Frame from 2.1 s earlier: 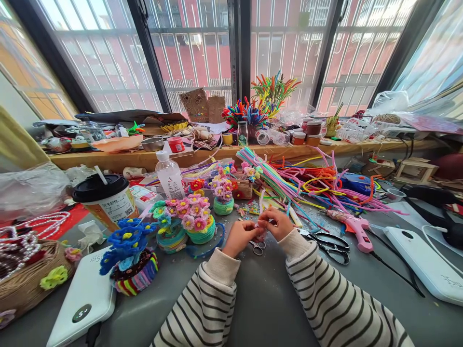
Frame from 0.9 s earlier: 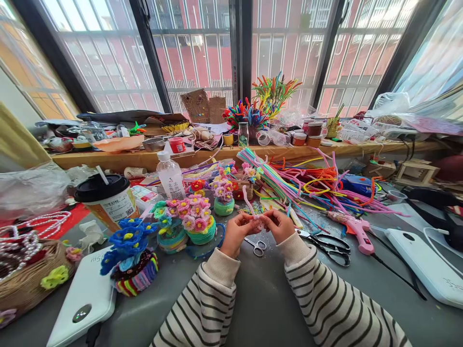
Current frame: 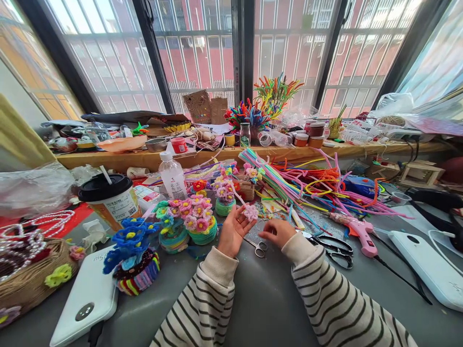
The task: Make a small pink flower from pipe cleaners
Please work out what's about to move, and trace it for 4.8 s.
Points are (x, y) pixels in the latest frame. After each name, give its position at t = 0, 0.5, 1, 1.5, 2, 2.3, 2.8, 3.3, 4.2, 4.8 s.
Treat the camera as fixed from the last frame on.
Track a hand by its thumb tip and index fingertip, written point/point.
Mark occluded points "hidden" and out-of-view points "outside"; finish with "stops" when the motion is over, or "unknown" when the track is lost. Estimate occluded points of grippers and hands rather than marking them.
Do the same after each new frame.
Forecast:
small silver scissors: (258, 248) (260, 249) (271, 222) (262, 230) (258, 229) (257, 229) (257, 228) (257, 228) (258, 230) (262, 228)
left hand: (236, 206)/(246, 205) (231, 205)/(244, 204) (237, 206)/(246, 203) (250, 214)/(246, 205) (247, 212)/(238, 205) (246, 212)/(236, 206) stops
right hand: (258, 233)/(263, 234) (269, 254)/(269, 253) (272, 227)/(276, 232) (257, 232)/(266, 237) (254, 235)/(264, 242) (253, 235)/(265, 241) (254, 232)/(260, 244) (255, 232)/(261, 244) (254, 235)/(265, 244) (256, 236)/(267, 238)

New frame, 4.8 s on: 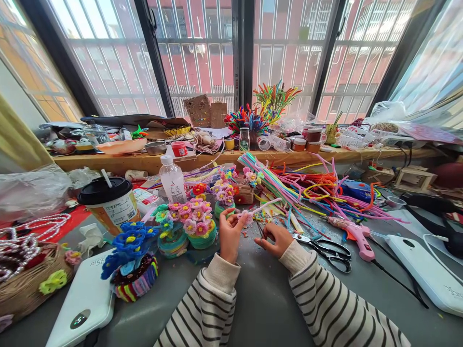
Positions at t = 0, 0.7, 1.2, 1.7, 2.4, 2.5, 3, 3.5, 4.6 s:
pale pink pipe cleaner flower with stem: (246, 218) (246, 219) (245, 219) (242, 217) (242, 214) (243, 216) (246, 218) (233, 212) (246, 215)
small silver scissors: (262, 232) (257, 231) (259, 232) (259, 232) (260, 231) (260, 232) (259, 230) (272, 218) (259, 232)
left hand: (246, 215)/(234, 209) (247, 216)/(236, 211) (244, 215)/(234, 210) (245, 216)/(235, 209) (245, 215)/(233, 210) (247, 217)/(236, 209) (251, 219)/(241, 211) (236, 212)/(237, 210) (247, 216)/(246, 216)
right hand: (256, 240)/(267, 242) (254, 239)/(264, 245) (255, 238)/(267, 243) (255, 240)/(267, 244) (255, 238)/(266, 243) (254, 240)/(265, 243) (255, 240)/(267, 243) (276, 224)/(272, 238) (255, 237)/(265, 246)

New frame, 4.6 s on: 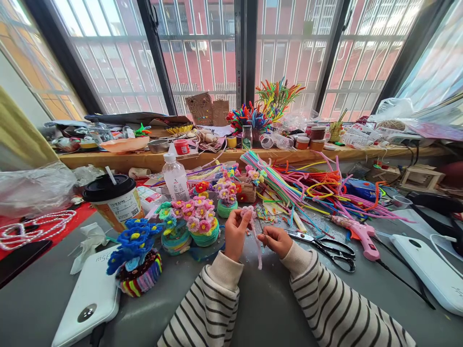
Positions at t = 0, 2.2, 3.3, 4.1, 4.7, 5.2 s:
pale pink pipe cleaner flower with stem: (249, 213) (258, 226) (249, 220) stops
small silver scissors: (262, 229) (272, 216) (273, 217) (259, 233) (263, 232) (263, 231)
left hand: (250, 214)/(248, 214) (242, 249)/(243, 234) (252, 219)/(252, 217) (249, 220)/(251, 220) stops
right hand: (257, 235)/(267, 244) (262, 224)/(269, 232) (266, 222)/(263, 232) (256, 237)/(264, 249) (263, 242)/(268, 253) (264, 240)/(270, 251)

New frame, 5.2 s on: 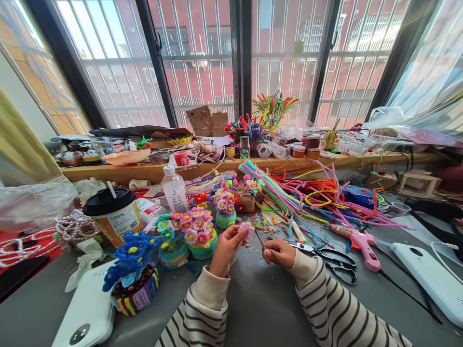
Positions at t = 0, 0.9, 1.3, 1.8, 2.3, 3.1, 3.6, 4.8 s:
pale pink pipe cleaner flower with stem: (245, 230) (264, 232) (253, 236) (246, 232) (247, 231) (243, 229) stops
small silver scissors: (262, 243) (275, 226) (271, 228) (255, 249) (255, 246) (256, 245) (255, 246) (260, 245)
left hand: (246, 231)/(248, 228) (258, 240)/(257, 231) (255, 235)/(256, 233) (248, 230)/(246, 231) (250, 233)/(248, 233) (245, 230)/(240, 233) (245, 229)/(233, 221) (244, 229)/(233, 224)
right hand: (263, 252)/(270, 263) (268, 230)/(272, 239) (262, 236)/(263, 247) (253, 259)/(253, 266) (254, 253)/(251, 266) (251, 251)/(261, 263) (254, 253)/(258, 265) (254, 247)/(264, 260)

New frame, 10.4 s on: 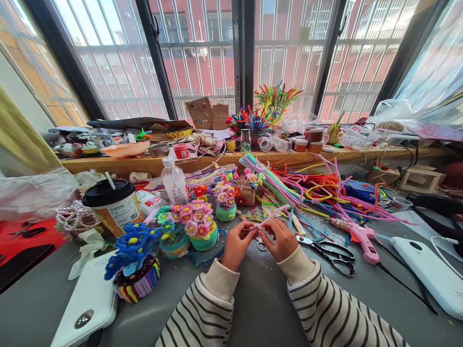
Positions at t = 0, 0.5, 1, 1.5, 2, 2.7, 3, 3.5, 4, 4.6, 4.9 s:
pale pink pipe cleaner flower with stem: (258, 227) (258, 229) (260, 228) (259, 228) (264, 221) (258, 228) (261, 228) (260, 227) (255, 228) (266, 234) (262, 228)
left hand: (257, 230)/(257, 227) (259, 233)/(259, 228) (260, 233)/(260, 227) (258, 234)/(260, 226) (256, 230)/(256, 219) (257, 230)/(258, 224) (261, 233)/(262, 229) (260, 232)/(261, 224) (261, 233)/(258, 224) (272, 249)/(266, 232) (265, 237)/(261, 228)
right hand: (262, 231)/(261, 228) (263, 230)/(260, 230) (263, 232)/(261, 233) (265, 233)/(260, 227) (270, 222)/(270, 221) (263, 230)/(262, 234) (264, 232)/(266, 238) (265, 230)/(261, 228) (262, 235)/(256, 232) (266, 226)/(266, 228) (267, 228)/(267, 227)

